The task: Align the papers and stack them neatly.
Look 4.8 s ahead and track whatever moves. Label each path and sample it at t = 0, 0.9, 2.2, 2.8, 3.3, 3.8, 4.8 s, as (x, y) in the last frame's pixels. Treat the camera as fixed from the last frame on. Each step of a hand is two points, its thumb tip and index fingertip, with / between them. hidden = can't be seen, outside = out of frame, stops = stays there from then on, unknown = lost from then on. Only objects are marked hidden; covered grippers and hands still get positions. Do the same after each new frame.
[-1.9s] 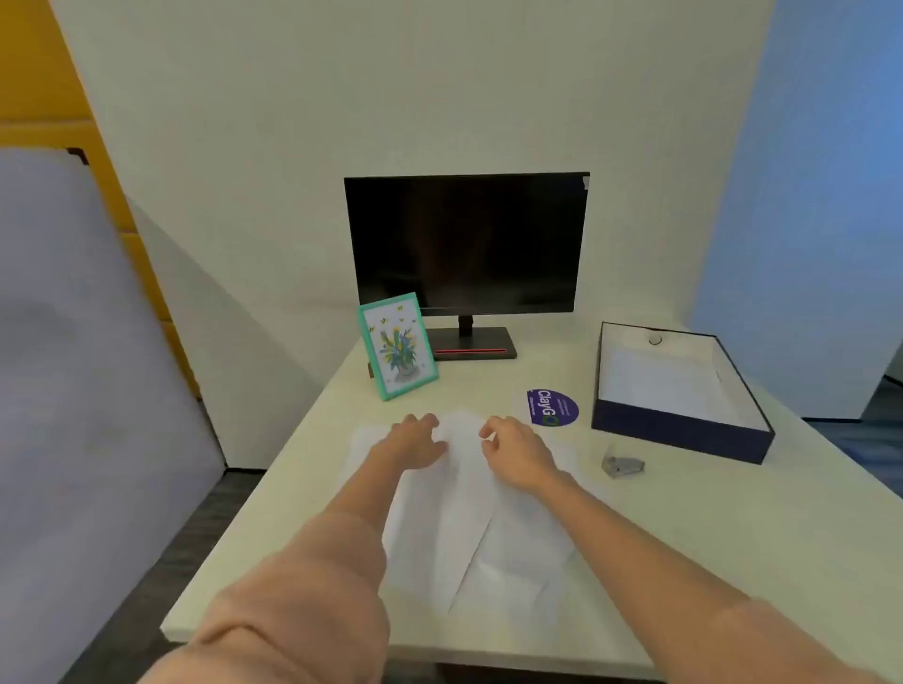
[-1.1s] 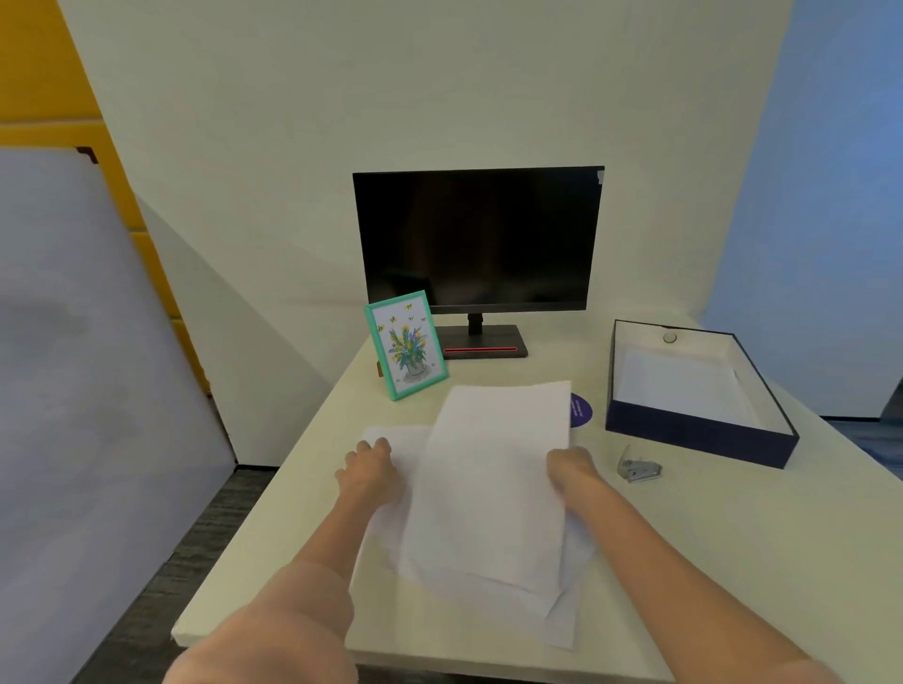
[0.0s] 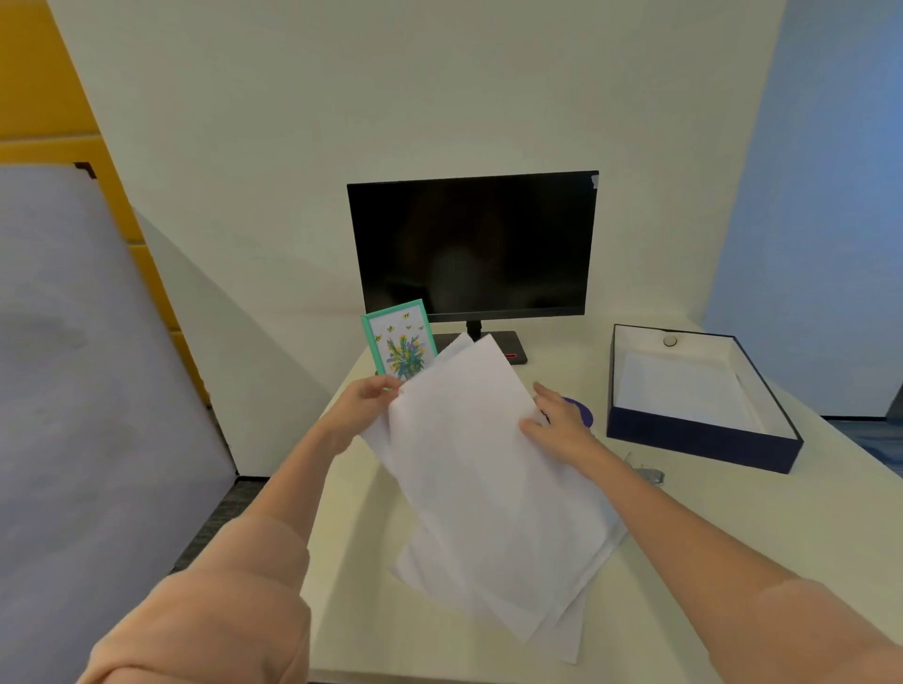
stack of white paper sheets: (491, 487) (541, 519) (470, 495) (502, 541) (513, 542) (499, 425) (494, 423)
left hand: (398, 393)/(409, 396) (445, 495)/(395, 469) (408, 418)/(402, 412) (443, 467)/(415, 453) (459, 473)/(438, 467) (440, 351)/(435, 349) (421, 321)/(419, 312)
right hand: (519, 419)/(524, 396) (584, 453)/(573, 437) (587, 468)/(578, 452) (589, 469)/(591, 472) (569, 478)/(573, 474) (572, 352)/(565, 341) (558, 316)/(537, 306)

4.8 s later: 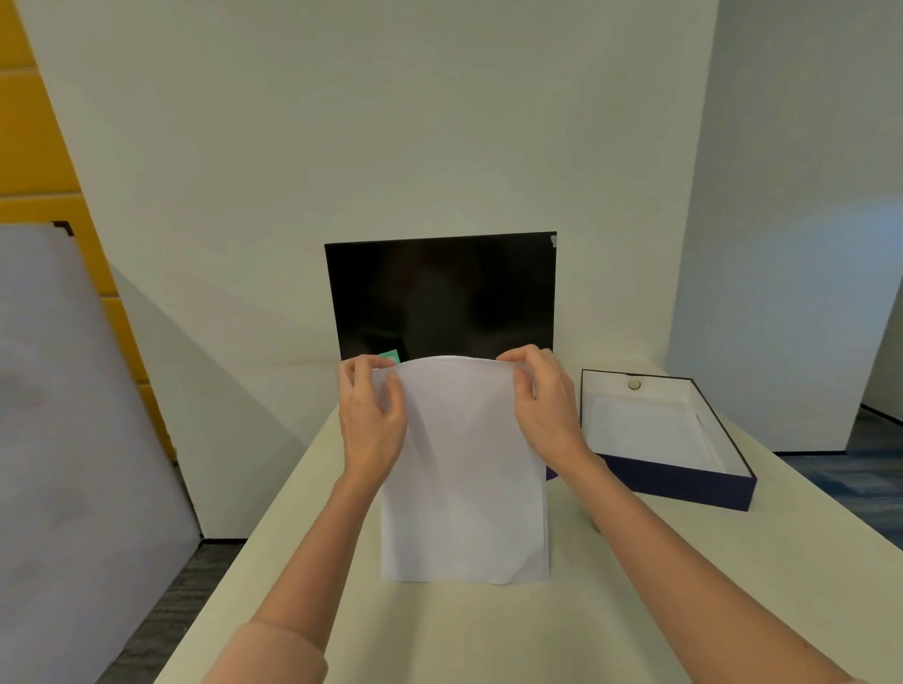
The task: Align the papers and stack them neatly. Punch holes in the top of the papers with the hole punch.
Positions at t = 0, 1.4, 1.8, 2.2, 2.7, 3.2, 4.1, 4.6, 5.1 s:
stack of white paper sheets: (463, 472) (464, 464) (487, 593) (491, 603) (485, 604) (485, 607) (486, 610) (493, 616) (495, 603)
small metal hole punch: (610, 519) (610, 519) (610, 519) (610, 519) (610, 519) (610, 519) (610, 519) (560, 493) (512, 469)
left hand: (392, 376)/(390, 366) (394, 366)/(381, 337) (421, 504)/(410, 488) (412, 517)/(409, 504) (411, 504)/(413, 467) (410, 501)/(417, 482) (394, 510)/(402, 511) stops
right hand: (519, 368)/(500, 359) (521, 356)/(500, 310) (524, 489)/(514, 456) (524, 499)/(530, 463) (533, 509)/(512, 481) (529, 508)/(507, 480) (523, 507)/(506, 479) (598, 530)/(607, 498) (498, 447)/(510, 467)

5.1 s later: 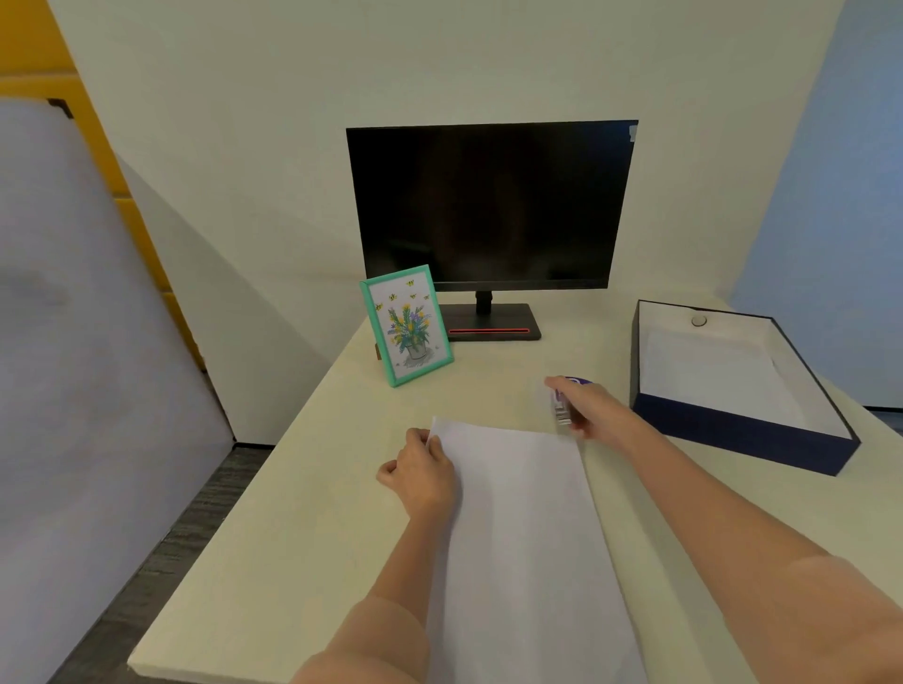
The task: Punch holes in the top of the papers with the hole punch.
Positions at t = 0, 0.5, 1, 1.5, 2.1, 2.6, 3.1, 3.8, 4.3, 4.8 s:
small metal hole punch: (562, 409) (460, 398) (458, 405) (449, 416) (448, 420) (447, 421) (446, 424) (446, 420) (446, 422) (493, 427)
right hand: (543, 382)/(555, 404) (456, 402)/(455, 386) (465, 411)/(453, 393) (454, 415)/(447, 405) (446, 417)/(444, 408) (440, 412)/(443, 407) (441, 413)/(448, 406) (439, 417)/(444, 407) (438, 411)/(444, 406) (484, 413)/(485, 416)

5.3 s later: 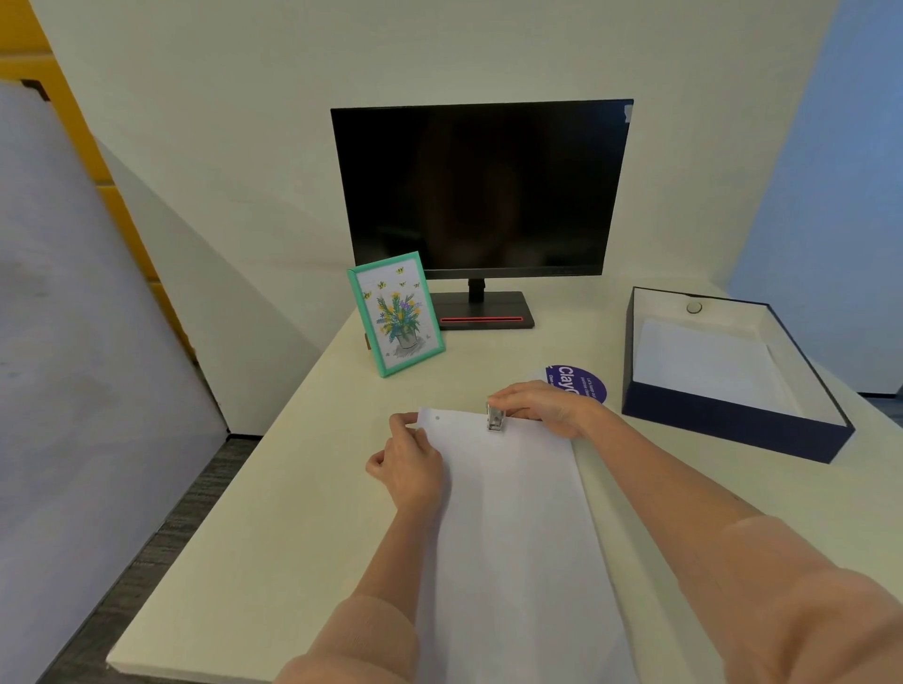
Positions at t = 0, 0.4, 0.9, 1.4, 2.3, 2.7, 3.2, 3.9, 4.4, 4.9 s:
small metal hole punch: (495, 417) (493, 418) (492, 423) (493, 419) (530, 421) (538, 423) (540, 423) (541, 426) (541, 421) (605, 416)
left hand: (406, 439)/(414, 421) (407, 439)/(414, 423) (418, 434)/(416, 418) (435, 438)/(419, 410) (433, 438)/(419, 413) (435, 438)/(420, 414) (433, 439)/(419, 415) (434, 437)/(418, 413) (433, 438)/(419, 414) (433, 427)/(423, 412)
right hand: (486, 401)/(488, 404) (483, 402)/(486, 403) (481, 408)/(490, 404) (482, 412)/(488, 407) (515, 408)/(522, 407) (527, 407)/(530, 405) (530, 409)/(533, 408) (527, 408)/(534, 405) (530, 415)/(534, 404) (585, 382)/(602, 412)

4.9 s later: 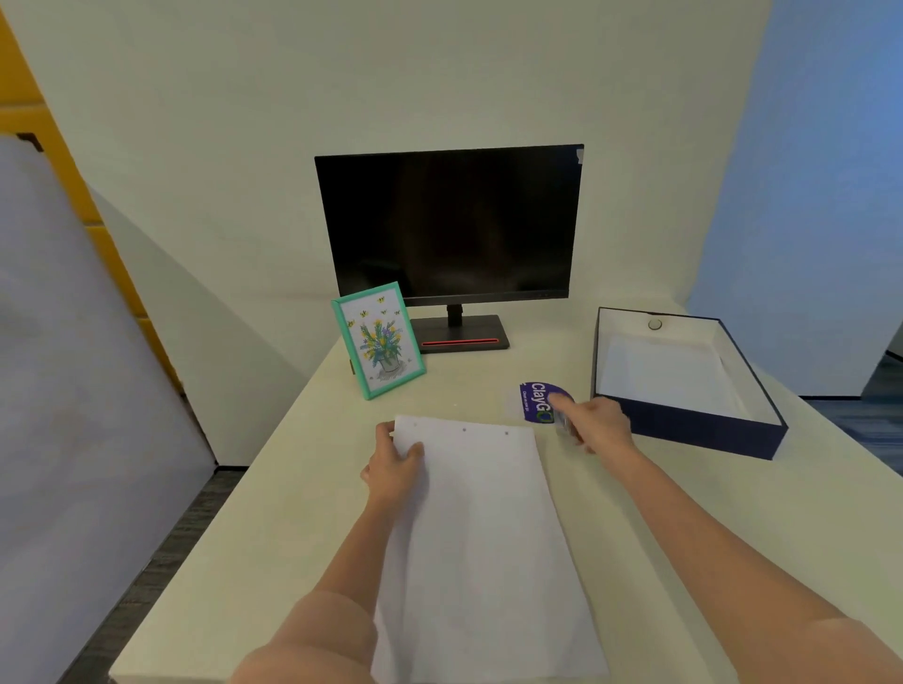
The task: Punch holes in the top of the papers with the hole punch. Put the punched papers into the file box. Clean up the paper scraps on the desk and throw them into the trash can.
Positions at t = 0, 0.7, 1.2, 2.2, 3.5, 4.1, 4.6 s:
stack of white paper sheets: (477, 539) (483, 412) (475, 413) (663, 343) (664, 377) stops
small metal hole punch: (567, 426) (633, 480) stops
left hand: (414, 444)/(404, 430) (408, 307)/(399, 285) (410, 388)/(386, 364) (591, 378)/(592, 359) (389, 446)/(376, 435) (385, 458)/(372, 446) (386, 458)/(377, 445)
right hand: (549, 396)/(567, 423) (546, 357)/(536, 344) (531, 407)/(530, 384) (733, 413)/(713, 391) (573, 438)/(555, 431) (514, 476)/(509, 448) (501, 485)/(506, 451)

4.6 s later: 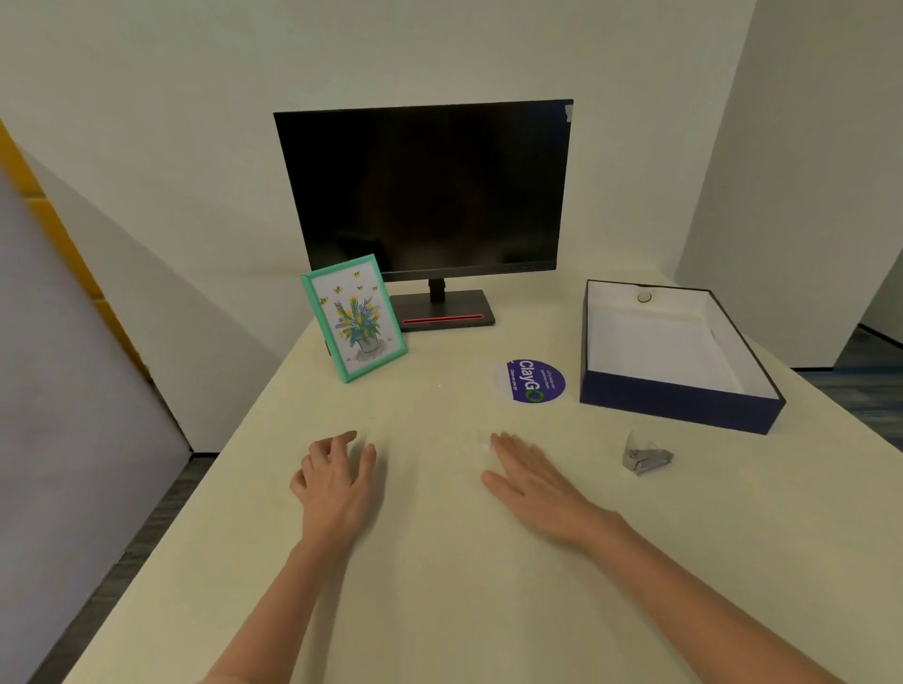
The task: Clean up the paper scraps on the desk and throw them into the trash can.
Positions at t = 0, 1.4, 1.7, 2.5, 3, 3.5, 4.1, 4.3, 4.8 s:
left hand: (365, 445)/(355, 432) (465, 411)/(465, 395) (460, 464)/(471, 448) (421, 450)/(424, 426) (366, 466)/(370, 449) (406, 473)/(405, 454) (415, 475)/(423, 464) (421, 467)/(426, 463) (425, 471)/(424, 470)
right hand: (490, 471)/(494, 434) (528, 414)/(511, 404) (495, 438)/(475, 427) (500, 441)/(490, 419) (454, 417)/(427, 431) (494, 485)/(502, 484) (489, 471)/(499, 468) (500, 482)/(504, 467) (489, 482)/(492, 477)

